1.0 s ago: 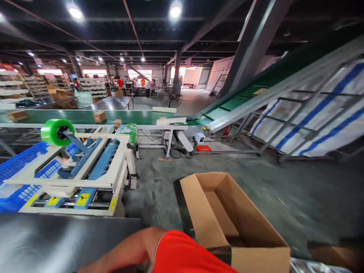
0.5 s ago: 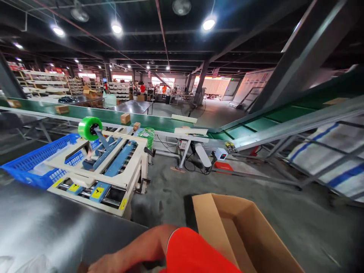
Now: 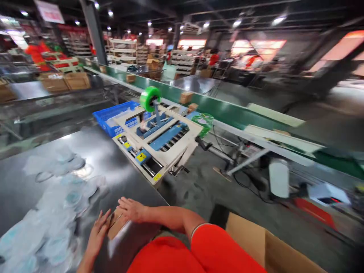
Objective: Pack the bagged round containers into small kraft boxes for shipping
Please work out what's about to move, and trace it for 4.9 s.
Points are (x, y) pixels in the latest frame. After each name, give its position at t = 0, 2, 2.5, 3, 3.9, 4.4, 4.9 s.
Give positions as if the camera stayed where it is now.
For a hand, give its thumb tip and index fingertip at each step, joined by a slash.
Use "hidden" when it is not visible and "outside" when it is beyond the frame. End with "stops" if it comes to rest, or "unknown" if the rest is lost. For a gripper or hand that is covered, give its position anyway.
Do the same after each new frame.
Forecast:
small kraft box with label: hidden outside (107, 235) (106, 234) (92, 251) (89, 244) (91, 244)
left hand: (116, 221)/(115, 209) outside unknown
right hand: (123, 224)/(117, 207) outside (109, 221)/(107, 226) (113, 246)/(105, 258) (77, 253)/(81, 249) (86, 252)/(85, 233) (90, 196)/(92, 196)

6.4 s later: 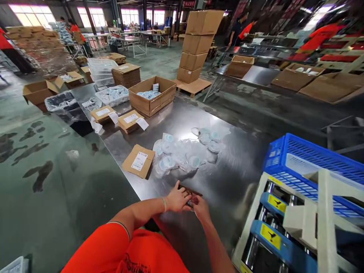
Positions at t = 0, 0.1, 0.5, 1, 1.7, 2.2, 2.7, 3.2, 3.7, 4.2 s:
small kraft box with label: (190, 197) (191, 200) (186, 199) (182, 200) (206, 192) (281, 219) hidden hidden hidden hidden
small kraft box with label: (138, 161) (138, 161) (138, 161) (138, 161) (138, 161) (138, 161) (140, 161) (157, 168) (172, 195) (167, 192)
left hand: (192, 212)/(192, 199) (192, 212)/(193, 199) (181, 197)/(182, 187) unknown

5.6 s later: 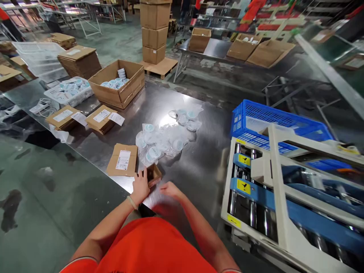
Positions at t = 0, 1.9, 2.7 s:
small kraft box with label: (151, 176) (169, 182) (167, 182)
left hand: (150, 185)/(147, 170) (172, 190)/(170, 181) (163, 178)/(165, 175)

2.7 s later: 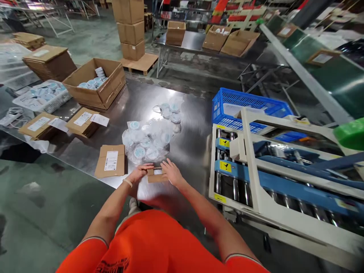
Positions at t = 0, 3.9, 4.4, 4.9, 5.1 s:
small kraft box with label: (110, 161) (167, 175) (160, 174) (146, 175) (147, 177)
left hand: (152, 172)/(155, 168) (161, 179)/(160, 182) (161, 171)/(155, 163) (144, 183)/(141, 167) (143, 186)/(143, 169)
right hand: (161, 174)/(158, 164) (162, 174)/(161, 178) (159, 181)/(164, 167) (154, 163)/(155, 166) (147, 153)/(149, 148)

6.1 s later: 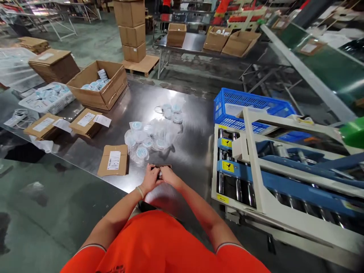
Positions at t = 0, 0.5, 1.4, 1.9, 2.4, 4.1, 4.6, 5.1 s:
small kraft box with label: (160, 172) (162, 173) (160, 175) (180, 159) (230, 153) hidden hidden hidden
small kraft box with label: (113, 160) (113, 160) (113, 160) (113, 160) (113, 160) (155, 174) (155, 177) (154, 173)
left hand: (164, 179)/(161, 172) (164, 180)/(163, 169) (160, 183)/(155, 165) (183, 167)/(178, 154) (233, 162)/(230, 147) (156, 168)/(147, 176) unknown
right hand: (158, 168)/(158, 168) (163, 175)/(163, 177) (163, 181)/(161, 167) (182, 176)/(191, 164) (192, 180)/(193, 173) (165, 177)/(160, 170) (146, 180)/(143, 182) (149, 173)/(149, 177)

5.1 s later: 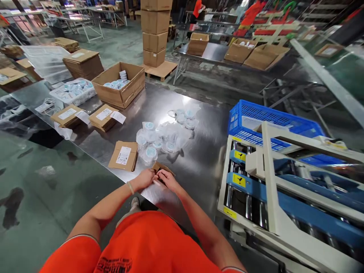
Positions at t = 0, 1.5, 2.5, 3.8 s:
small kraft box with label: (162, 174) (153, 172) (164, 172) (163, 173)
bagged round container: (150, 153) (147, 155) hidden (163, 172)
left hand: (159, 178)/(158, 180) (152, 183)/(154, 166) (167, 179)/(165, 176) (160, 172)/(161, 166)
right hand: (158, 172)/(157, 177) (146, 157)/(150, 153) unknown

